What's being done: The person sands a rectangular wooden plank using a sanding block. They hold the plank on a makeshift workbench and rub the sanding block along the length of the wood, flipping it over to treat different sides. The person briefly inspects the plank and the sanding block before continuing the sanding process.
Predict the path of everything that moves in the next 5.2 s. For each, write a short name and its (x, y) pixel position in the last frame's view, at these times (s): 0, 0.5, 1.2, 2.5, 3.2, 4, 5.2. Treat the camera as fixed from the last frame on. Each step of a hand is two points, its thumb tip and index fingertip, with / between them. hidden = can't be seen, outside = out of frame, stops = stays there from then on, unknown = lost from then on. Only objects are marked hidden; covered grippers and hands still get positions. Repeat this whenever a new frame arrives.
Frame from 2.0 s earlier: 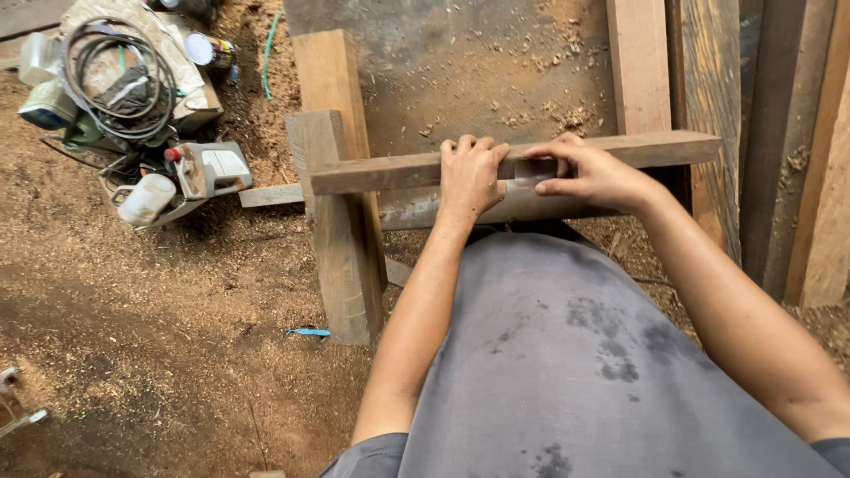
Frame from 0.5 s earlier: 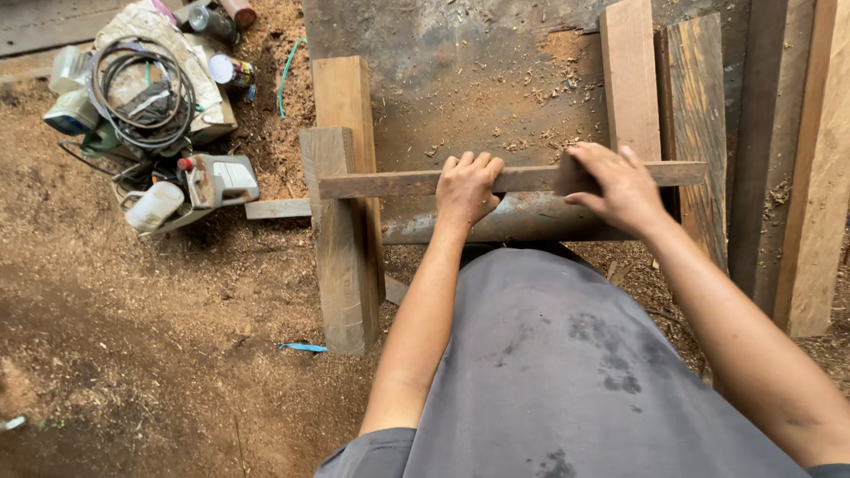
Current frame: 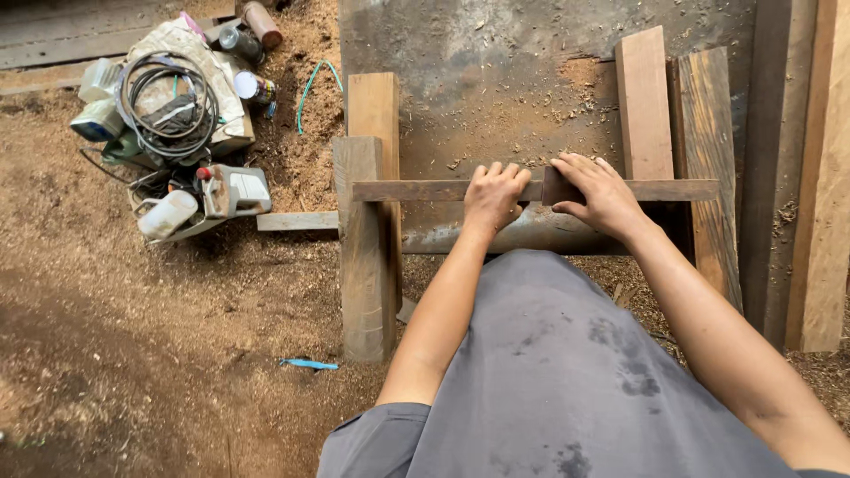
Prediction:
long dark brown wooden plank: (534, 191) (517, 190) (535, 193) (535, 179) (528, 183) (528, 183) (544, 178)
dark folded sandpaper piece: (560, 187) (539, 185) (532, 188) (564, 178) (551, 183) (552, 184) (586, 183)
left hand: (512, 199)/(519, 183) (504, 196)/(502, 172) (502, 188)/(505, 183) (491, 189)/(501, 175) (492, 190)/(502, 173) (511, 200)/(513, 169) (534, 196)/(540, 162)
right hand: (556, 210)/(557, 161) (535, 208)/(535, 155) (528, 211)/(527, 159) (560, 199)/(564, 151) (546, 206)/(552, 154) (549, 209)/(553, 154) (577, 206)/(585, 159)

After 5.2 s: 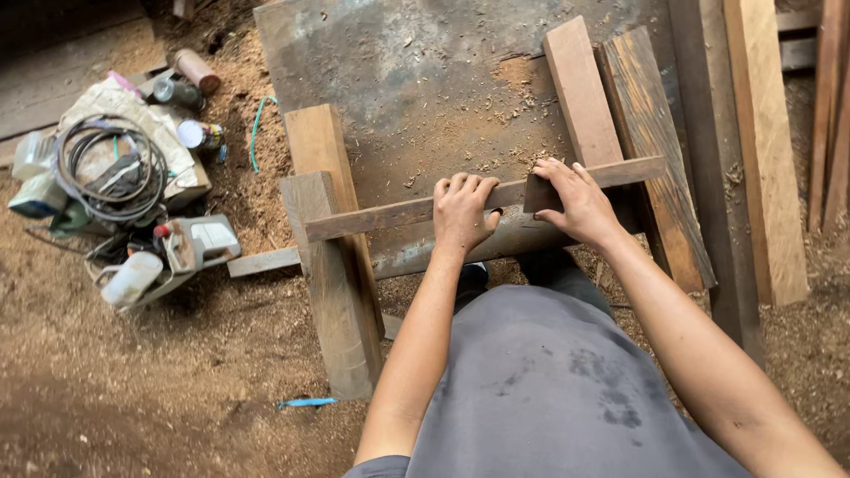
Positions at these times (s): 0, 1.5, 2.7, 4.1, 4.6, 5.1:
long dark brown wooden plank: (502, 195) (483, 187) (466, 191) (603, 271) (610, 280) hidden
dark folded sandpaper piece: (542, 194) (572, 162) (608, 169) (807, 271) (829, 305) (669, 284)
left hand: (496, 214)/(495, 181) (529, 183)/(537, 161) (542, 174)/(552, 156) (710, 249)/(653, 152) (681, 273)/(641, 209) (628, 232)/(609, 152)
right hand: (538, 217)/(537, 171) (578, 185)/(576, 131) (607, 186)/(605, 139) (785, 372)/(766, 148) (774, 398)/(668, 208) (673, 380)/(647, 253)

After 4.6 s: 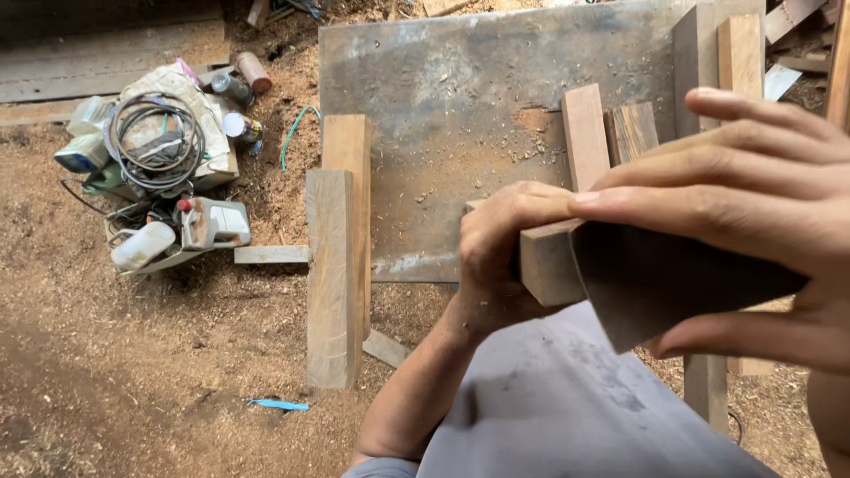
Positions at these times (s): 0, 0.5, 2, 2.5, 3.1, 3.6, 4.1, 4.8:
long dark brown wooden plank: (547, 263) hidden (517, 186) (454, 198) (487, 232) (493, 250) (511, 263) (514, 226)
dark folded sandpaper piece: (671, 279) (569, 250) (599, 228) (550, 220) (548, 238) (585, 292) (618, 314) (624, 283)
left hand: (601, 266)/(575, 210) (568, 230)/(564, 169) (564, 252)/(506, 146) (466, 270)/(441, 152) (462, 295)/(491, 177) (467, 276)/(500, 191) (490, 297)/(515, 201) (495, 281)/(509, 171)
right hand: (640, 355)/(573, 197) (571, 332)/(547, 218) (585, 288)/(606, 150) (547, 289)/(560, 158) (533, 303)/(519, 183) (546, 315)/(531, 221) (617, 346)/(567, 259) (665, 325)/(583, 212)

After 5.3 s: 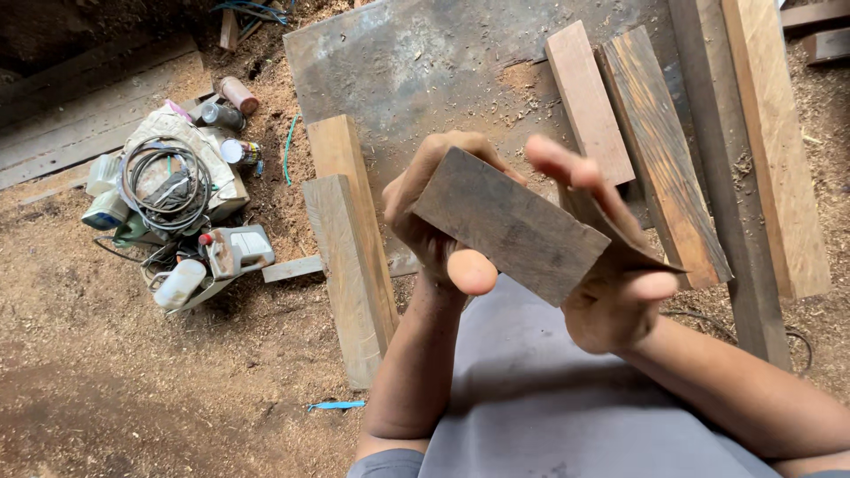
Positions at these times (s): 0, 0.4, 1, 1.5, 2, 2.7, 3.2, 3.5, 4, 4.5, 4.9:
long dark brown wooden plank: (510, 226) (493, 191) (489, 160) (580, 221) (528, 133) (542, 183) (636, 226) (551, 178) (503, 193) (563, 175) (654, 162)
dark folded sandpaper piece: (618, 239) (606, 238) (561, 236) (680, 163) hidden hidden hidden (605, 175) (559, 158) (602, 172) (592, 176)
left hand: (486, 280)/(490, 158) (458, 242)/(466, 142) (479, 213)/(456, 140) (610, 291)/(524, 186) (622, 240)/(571, 123) (661, 288)/(560, 143) (714, 293)/(641, 168) (623, 263)/(527, 122) (526, 219)/(447, 174) (539, 217)/(446, 177) (464, 224)/(432, 198)
right hand: (663, 275)/(559, 165) (645, 270)/(577, 153) (595, 268)/(566, 131) (673, 280)/(695, 74) (570, 244)/(546, 133) (493, 198)/(474, 122) (523, 182)/(495, 122) (570, 236)/(540, 137) (559, 242)/(510, 134) (581, 213)/(554, 163) (601, 201)/(567, 170)

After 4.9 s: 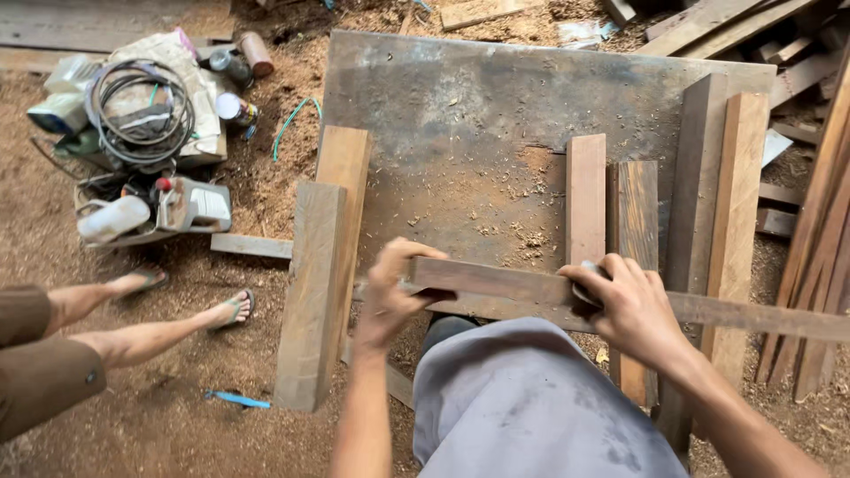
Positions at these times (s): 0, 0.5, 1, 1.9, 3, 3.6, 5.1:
long dark brown wooden plank: (651, 304) (628, 264) (614, 279) (626, 276) (599, 280) (613, 280) (646, 280)
dark folded sandpaper piece: (587, 284) (534, 266) (462, 272) (467, 269) (472, 268) (473, 268) (533, 268)
left hand: (462, 295)/(440, 258) (454, 276)/(456, 255) (457, 268)/(460, 258) (453, 276)/(457, 251) (455, 275)/(460, 253) (456, 275)/(458, 251) (508, 275)/(526, 253)
right hand: (587, 309)/(567, 270) (535, 278)/(516, 250) (458, 295)/(454, 245) (463, 287)/(467, 242) (468, 286)/(472, 245) (468, 287)/(472, 246) (533, 288)/(537, 245)

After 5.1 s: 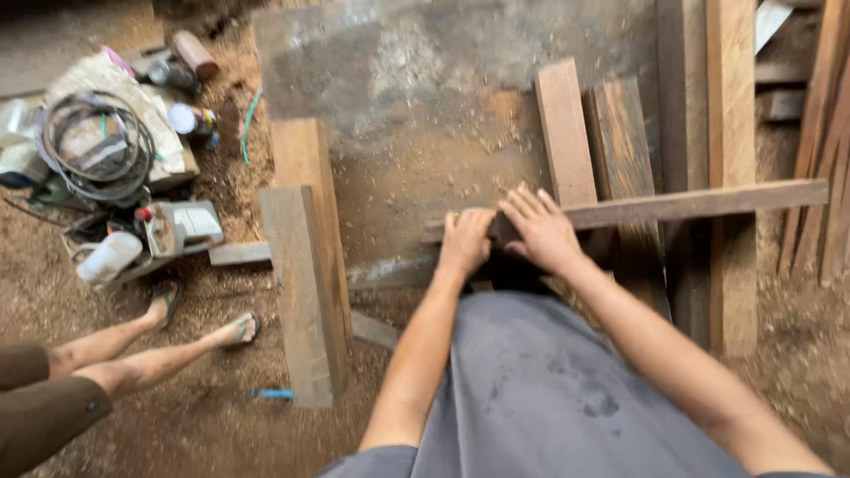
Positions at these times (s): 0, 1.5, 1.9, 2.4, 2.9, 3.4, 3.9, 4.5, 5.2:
long dark brown wooden plank: (631, 211) (564, 204) (557, 195) (564, 189) (564, 195) (562, 204) (564, 201) (562, 205) (541, 205)
dark folded sandpaper piece: (505, 227) (499, 213) (515, 201) (530, 194) (525, 207) (518, 212) (512, 211) (520, 219) (549, 205)
left hand: (483, 238)/(495, 209) (474, 227)/(482, 199) (470, 217)/(471, 203) (477, 217)/(474, 193) (489, 228)/(492, 189) (479, 227)/(494, 195) (473, 228)/(493, 195) (499, 229)/(510, 197) (487, 222)/(502, 197)
right hand: (509, 248)/(503, 201) (499, 233)/(494, 186) (511, 223)/(511, 174) (528, 219)/(525, 169) (523, 228)/(522, 179) (516, 232)/(516, 183) (517, 231)/(518, 183) (523, 239)/(521, 189) (540, 227)/(551, 176)

